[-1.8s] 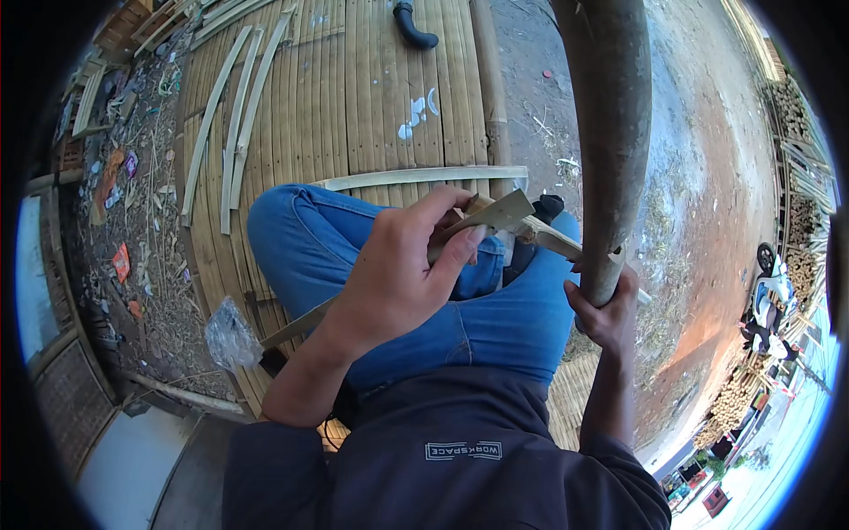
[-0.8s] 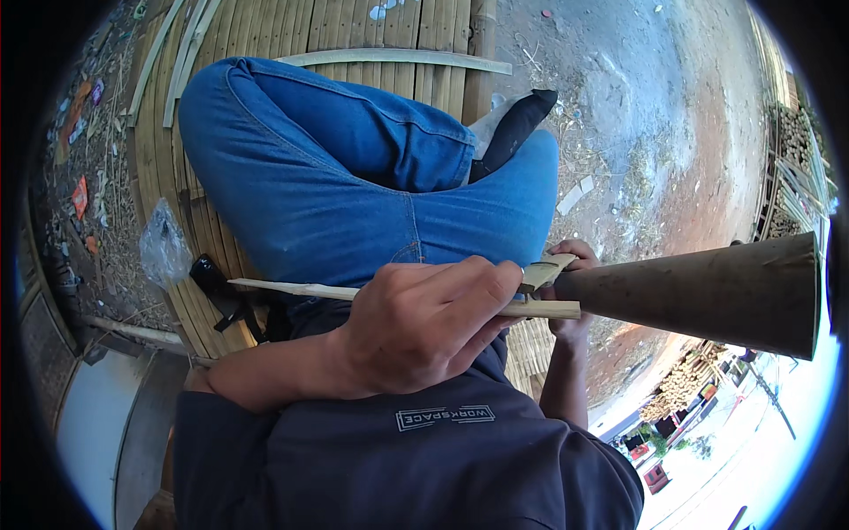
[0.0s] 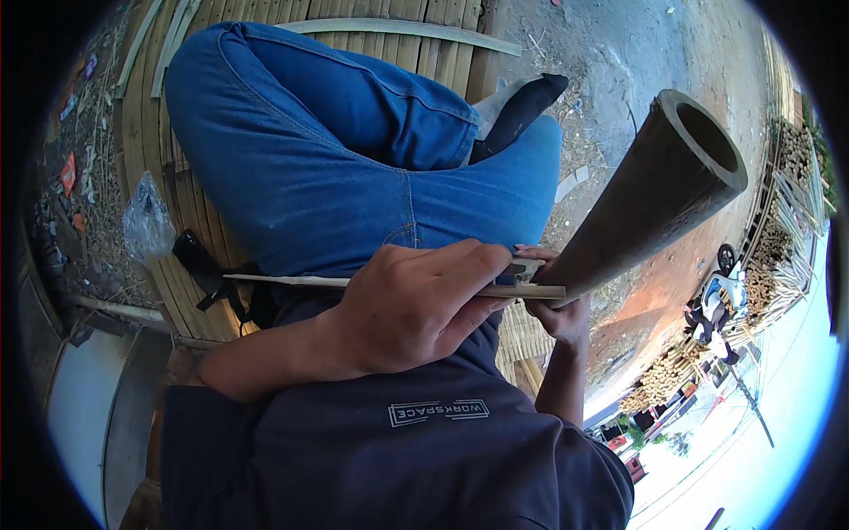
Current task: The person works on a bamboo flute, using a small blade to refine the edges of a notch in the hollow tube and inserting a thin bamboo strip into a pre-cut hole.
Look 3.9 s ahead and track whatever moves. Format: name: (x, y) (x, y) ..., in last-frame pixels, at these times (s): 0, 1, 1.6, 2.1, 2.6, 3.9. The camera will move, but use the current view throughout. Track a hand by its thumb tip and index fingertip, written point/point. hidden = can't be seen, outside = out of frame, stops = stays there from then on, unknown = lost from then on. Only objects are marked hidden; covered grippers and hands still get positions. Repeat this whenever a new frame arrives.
thick hollow bamboo tube with notch: (637, 205) (663, 221) (676, 244) (647, 168) (651, 167) (671, 209)
flat tapered bamboo strip: (342, 282) (340, 282) (334, 281) (332, 278) (342, 283) (342, 302)
bamboo strip with node and nail: (527, 269) (522, 266) (522, 262) (503, 253) (505, 271) (497, 275)
left hand: (495, 298)/(504, 264) (496, 304)/(486, 266) (495, 288)/(481, 262) (488, 279)/(477, 255) (487, 303)/(480, 268) (482, 302)/(476, 278)
right hand: (526, 292)/(534, 269) (520, 285)/(532, 264) (513, 288)/(528, 275) (530, 278)/(546, 246) (521, 301)/(527, 258) (502, 300)/(528, 263)

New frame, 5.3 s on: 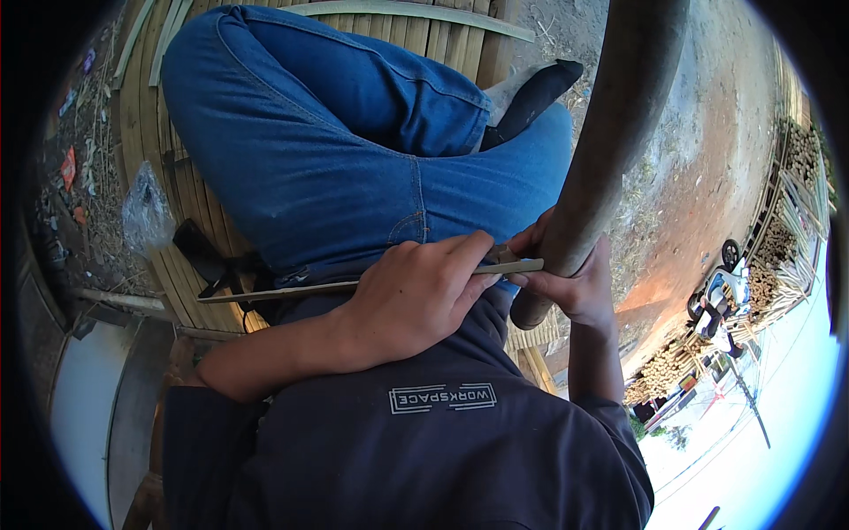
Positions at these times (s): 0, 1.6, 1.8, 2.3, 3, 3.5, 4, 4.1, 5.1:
thick hollow bamboo tube with notch: (613, 139) (677, 167) (663, 163) (628, 142) (680, 143) (673, 153) (668, 135) (669, 136) (644, 116)
flat tapered bamboo strip: (350, 286) (313, 156) (317, 154) (345, 147) (335, 214) (348, 236) (386, 211) (389, 206) (364, 204)
bamboo strip with node and nail: (501, 254) (546, 235) (545, 230) (536, 225) (552, 211) (544, 215) (545, 198) (548, 193) (531, 184)
long pale bamboo strip: (394, 8) (394, 8) (394, 8) (394, 8) (394, 8) (394, 8) (394, 8) (394, 8) outside
left hand: (483, 282)/(480, 259) (487, 313)/(529, 291) (478, 303)/(522, 282) (481, 283)/(535, 262) (536, 303)/(580, 245) (529, 310)/(550, 254) outside (462, 10)/outside outside
right hand: (514, 278)/(520, 244) (602, 255)/(605, 203) (585, 252)/(594, 199) (559, 226)/(572, 178) (571, 200)/(593, 168) (563, 205)/(582, 171) (566, 193)/(586, 166) (567, 191)/(584, 167) (554, 183)/(566, 160)

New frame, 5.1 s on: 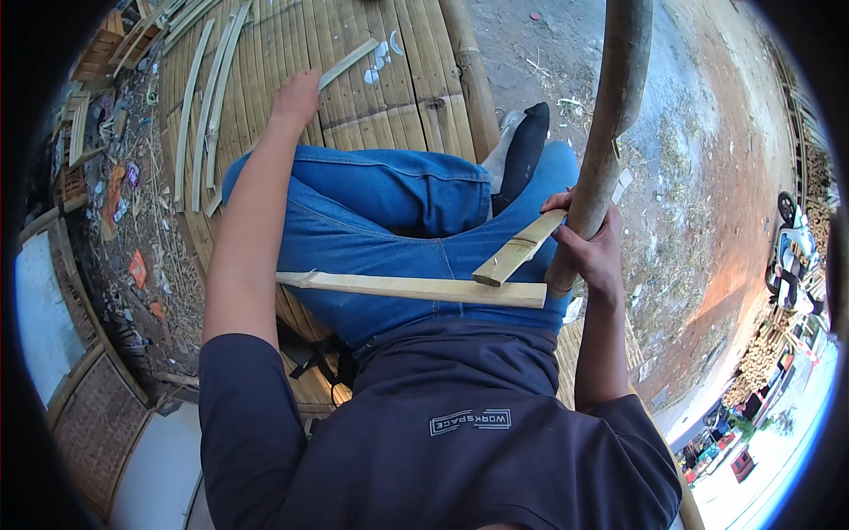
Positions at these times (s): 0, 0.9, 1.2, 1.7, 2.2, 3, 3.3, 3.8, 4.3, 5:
thick hollow bamboo tube with notch: (609, 132) (596, 132) (593, 125) (588, 112) (579, 110) (482, 24) (479, 18) (471, 34) (474, 35) (467, 39)
flat tapered bamboo strip: (405, 288) (330, 282) (338, 269) (333, 249) (333, 245) (344, 53) (410, 7) (402, 29) stops
bamboo strip with node and nail: (533, 236) (524, 225) (524, 208) (533, 185) (530, 184) (460, 42) (462, 34) (455, 53) (463, 54) (456, 56)
long pale bamboo strip: (322, 81) (284, 116) stops
left hand: (312, 91)/(312, 80) (487, 296)/(471, 246) (481, 261)/(456, 237) (479, 217)/(444, 210) (473, 203)/(442, 198) outside/(379, 28) (403, 6)/(391, 26) (393, 28)/(386, 40) stops
right hand: (551, 228)/(557, 204) (545, 225)/(556, 196) (540, 211)/(556, 191) (539, 198)/(557, 178) (537, 195)/(557, 176) (477, 61)/(489, 51) (487, 55)/(498, 38) (477, 68)/(488, 48) (473, 66)/(496, 48) (467, 68)/(490, 50)

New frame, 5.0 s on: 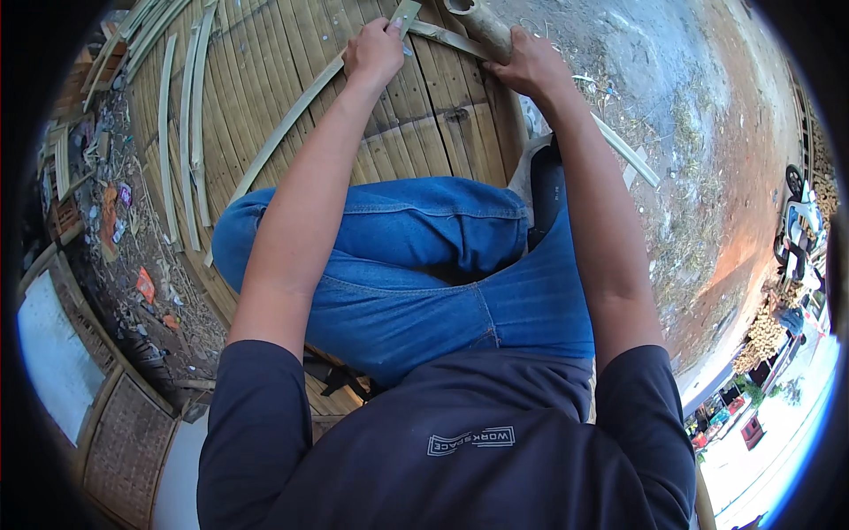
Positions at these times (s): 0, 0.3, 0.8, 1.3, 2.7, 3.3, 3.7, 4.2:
thick hollow bamboo tube with notch: (487, 29) (492, 31) (492, 38) (498, 54) (492, 41) (703, 18) (808, 203) (689, 12)
flat tapered bamboo strip: (403, 16) (409, 20) (355, 124) (355, 129) (351, 128) (385, 170) (527, 250) outside
bamboo strip with node and nail: (475, 49) (477, 53) (468, 47) (473, 52) (464, 43) (612, 13) (717, 182) (598, 8)
left hand: (401, 18)/(392, 33) (403, 24)/(394, 38) (394, 22)/(386, 29) (395, 24)/(389, 34) (395, 29)/(379, 32) (646, 84)/(650, 57) (667, 290)/(695, 303) outside
right hand: (490, 64)/(514, 41) (495, 68)/(518, 50) (499, 67)/(518, 50) (501, 69)/(520, 48) (495, 64)/(510, 44) (605, 43)/(628, 33) (691, 105)/(728, 120) (601, 42)/(624, 32)

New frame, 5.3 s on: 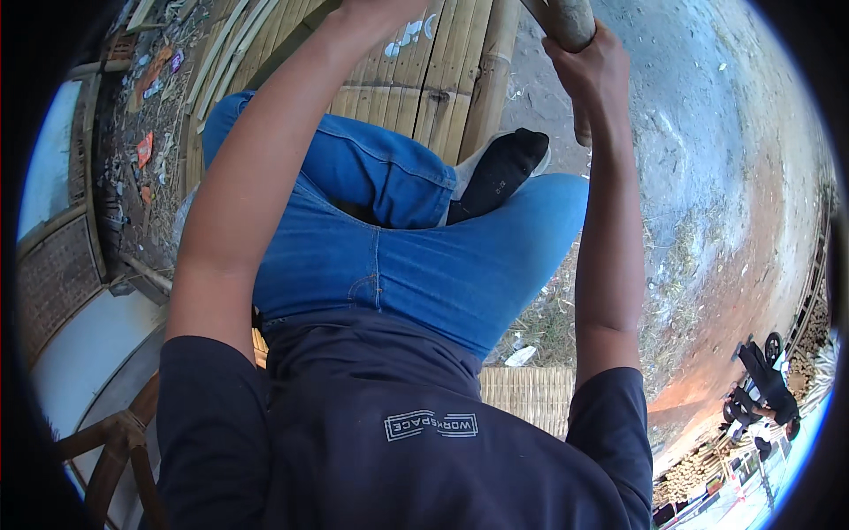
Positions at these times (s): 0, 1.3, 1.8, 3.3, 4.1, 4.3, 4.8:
thick hollow bamboo tube with notch: (568, 20) (698, 144) (569, 34) (752, 163) (474, 58) (490, 64) (489, 72)
flat tapered bamboo strip: (289, 48) (111, 123) (260, 91) hidden (425, 63) (429, 73) (420, 92)
bamboo strip with node and nail: (537, 13) (648, 96) (523, 72) (728, 140) (473, 94) (483, 100) (484, 111)
right hand: (541, 43)/(568, 30) (610, 161)/(643, 156) (535, 135)/(569, 112) (703, 151)/(722, 152) (500, 121)/(515, 107) (502, 123)/(521, 110) (497, 126)/(518, 115)

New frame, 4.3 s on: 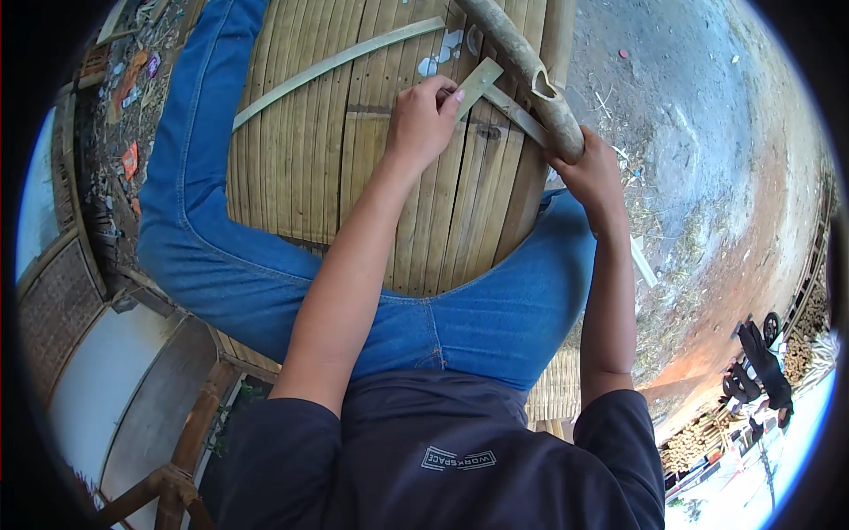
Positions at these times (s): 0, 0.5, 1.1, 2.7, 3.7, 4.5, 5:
thick hollow bamboo tube with notch: (537, 82) (537, 93) (545, 91) (547, 105) (510, 110) (509, 100) (506, 94)
flat tapered bamboo strip: (470, 93) (458, 116) (426, 156) (408, 179) (464, 112) (469, 103) (471, 102)
bamboo strip with node and nail: (528, 125) (529, 137) (534, 132) (532, 130) (608, 194) stops
left hand: (458, 93)/(451, 91) (456, 112)/(445, 115) (470, 89)/(455, 89) (459, 99)/(446, 100) (462, 102)/(454, 100) (476, 113)/(464, 88) (474, 114)/(463, 101)
right hand: (550, 156)/(568, 139) (547, 162)/(567, 146) (548, 153)/(571, 137) (547, 153)/(572, 134) (517, 178)/(549, 158) (515, 168)/(544, 153) (515, 172)/(538, 156)

